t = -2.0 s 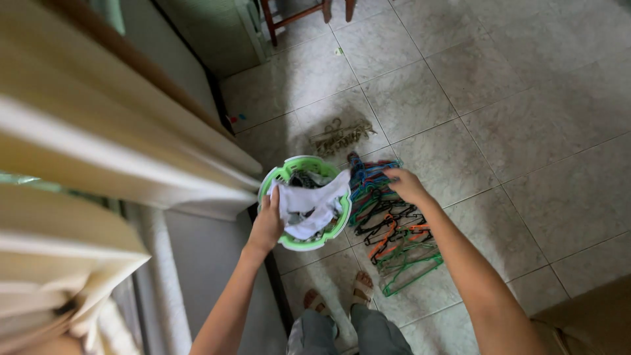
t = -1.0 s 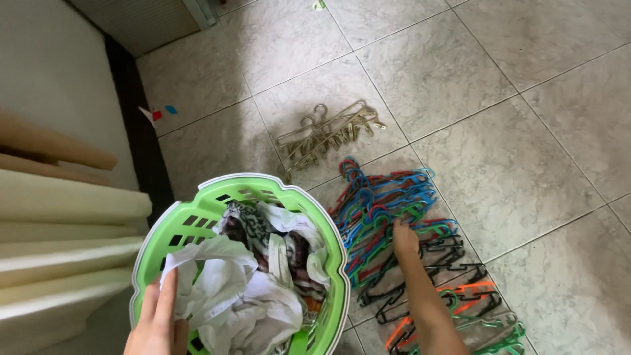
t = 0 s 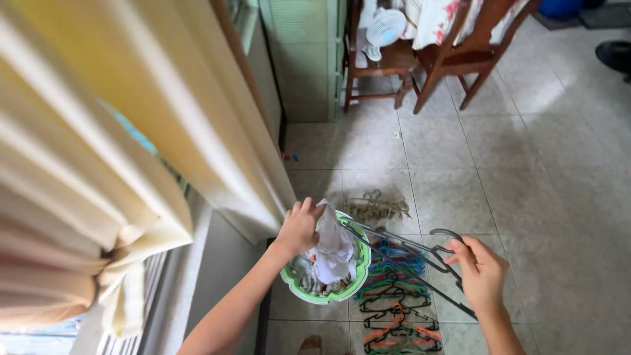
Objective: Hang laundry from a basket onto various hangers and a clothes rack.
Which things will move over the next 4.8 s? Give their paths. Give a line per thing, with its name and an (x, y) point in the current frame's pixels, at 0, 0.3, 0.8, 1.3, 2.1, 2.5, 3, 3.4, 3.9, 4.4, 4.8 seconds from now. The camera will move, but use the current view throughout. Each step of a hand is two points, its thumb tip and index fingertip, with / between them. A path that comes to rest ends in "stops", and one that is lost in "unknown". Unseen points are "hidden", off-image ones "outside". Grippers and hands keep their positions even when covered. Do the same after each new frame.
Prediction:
white sleeveless top: (333, 247) (318, 271) (234, 347) (171, 333) (164, 320) outside outside outside outside outside outside
dark gray plastic hanger: (419, 261) (385, 267) (297, 250) outside (80, 271) (52, 315) outside hidden hidden hidden hidden
left hand: (314, 233)/(324, 206) (308, 252)/(317, 214) (234, 261)/(240, 254) outside outside outside outside unknown
right hand: (455, 242)/(450, 245) (414, 241)/(412, 239) (335, 240)/(348, 218) (237, 291)/(239, 288) (272, 257)/(269, 212) (228, 270)/(223, 247) (68, 346)/(85, 310) outside unknown

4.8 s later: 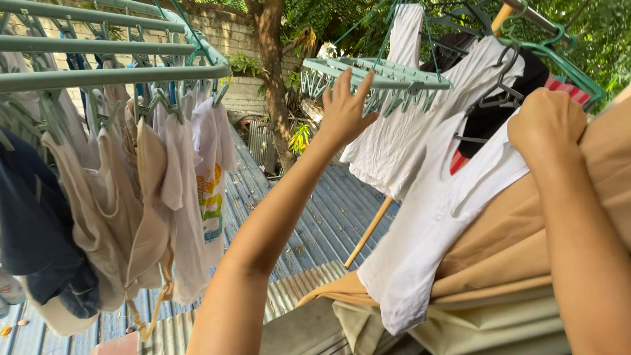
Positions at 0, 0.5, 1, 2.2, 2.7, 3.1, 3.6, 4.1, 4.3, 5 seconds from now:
white sleeveless top: (434, 217) (447, 165) (428, 104) (455, 147) stops
dark gray plastic hanger: (496, 102) (486, 67) (474, 3) hidden hidden hidden hidden hidden hidden hidden
teal clip hanger rack: (375, 79) (376, 72) (339, 61) (361, 85) stops
left hand: (379, 114)/(369, 72) (370, 87)/(365, 83) (340, 89)/(334, 86) (356, 159)/(364, 117) outside outside outside outside outside outside
right hand: (531, 122)/(533, 119) (534, 82)/(528, 75) (506, 26)/(503, 23) (454, 95)/(481, 77) outside/(550, 348) outside outside outside outside outside

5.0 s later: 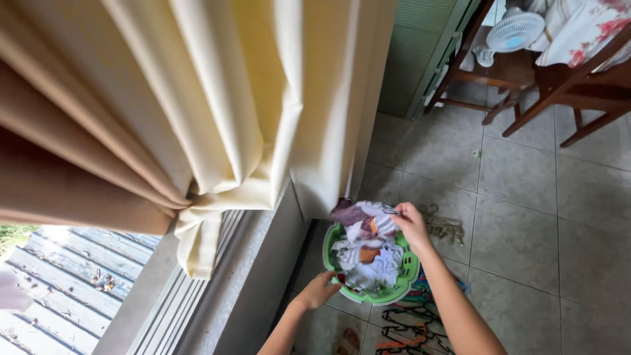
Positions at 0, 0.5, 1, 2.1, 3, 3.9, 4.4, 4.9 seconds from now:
maroon patterned pants: (365, 225) (399, 230) (405, 259) outside outside outside outside outside
left hand: (340, 285)/(338, 275) (401, 268)/(384, 232) (416, 201)/(401, 197) outside outside outside outside outside
right hand: (393, 217)/(396, 214) (408, 188)/(423, 185) (425, 293)/(443, 241) unknown

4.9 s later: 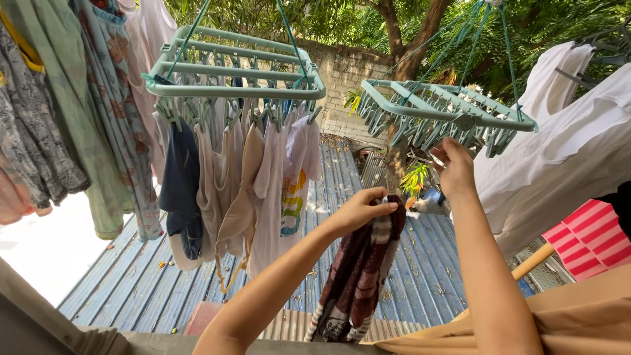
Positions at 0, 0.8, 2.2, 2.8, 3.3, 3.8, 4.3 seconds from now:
maroon patterned pants: (360, 271) (343, 263) (393, 211) (381, 240) (374, 248) (378, 242) (377, 240)
teal clip hanger rack: (449, 108) (449, 108) (432, 102) (420, 100) (429, 99) (449, 106) (421, 103)
left hand: (398, 211)/(392, 211) (393, 201)/(387, 205) (452, 168)/(452, 168) (375, 192)/(382, 175) (366, 231)/(376, 224) (379, 247)/(400, 240) (375, 224)/(380, 216)
right hand: (446, 140)/(445, 141) (495, 140)/(519, 140) (449, 137)/(460, 137) (433, 146)/(443, 139) (379, 114)/(393, 116) (376, 112)/(381, 109) (401, 111)/(392, 116)

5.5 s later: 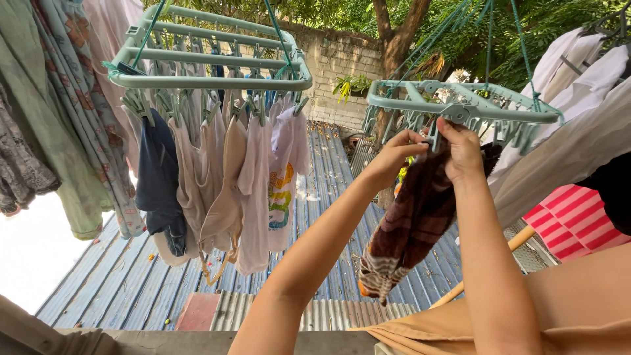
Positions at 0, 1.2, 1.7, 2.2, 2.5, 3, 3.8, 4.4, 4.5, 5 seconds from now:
maroon patterned pants: (414, 217) (430, 235) stops
teal clip hanger rack: (461, 104) hidden hidden hidden hidden hidden hidden (569, 181) (569, 181) hidden
left hand: (429, 148)/(426, 144) outside outside outside outside outside outside outside outside outside
right hand: (437, 118)/(439, 122) outside outside outside outside outside unknown

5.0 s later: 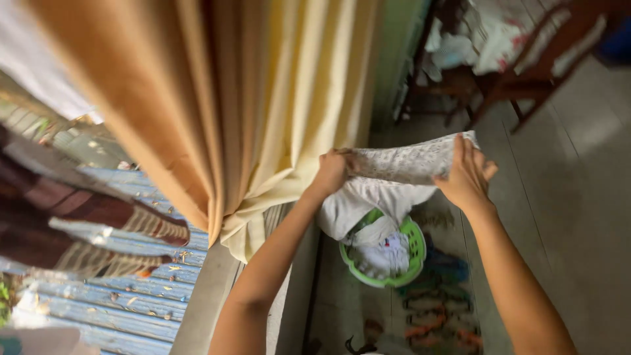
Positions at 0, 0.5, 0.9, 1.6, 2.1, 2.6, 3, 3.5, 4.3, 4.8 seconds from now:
light gray shorts: (389, 182) (414, 231) (412, 240) (383, 251) (394, 241) (416, 227) (423, 224) (422, 226) (411, 254) (341, 272)
black plastic hanger: hidden hidden (468, 280) (445, 299) (461, 288) (511, 280) (528, 282) (519, 250) (493, 189) (459, 132)
black plastic hanger: hidden hidden (450, 317) (450, 317) (464, 308) (487, 294) (498, 299) (501, 306) hidden hidden
left hand: (354, 172)/(357, 168) (381, 215)/(386, 198) (399, 237)/(404, 216) (377, 251)/(378, 234) (382, 243)/(383, 227) (404, 217)/(405, 207) (409, 214)/(412, 201) (414, 203)/(426, 190) (438, 201)/(442, 188) (379, 187)/(373, 182)
right hand: (437, 181)/(460, 137) (463, 246)/(469, 226) (480, 323)/(478, 324) (438, 288)/(442, 289) (471, 282)/(469, 284) (537, 289)/(534, 285) (553, 288)/(549, 285) (525, 235)/(530, 236) (509, 167)/(509, 178) (366, 203)/(363, 207)

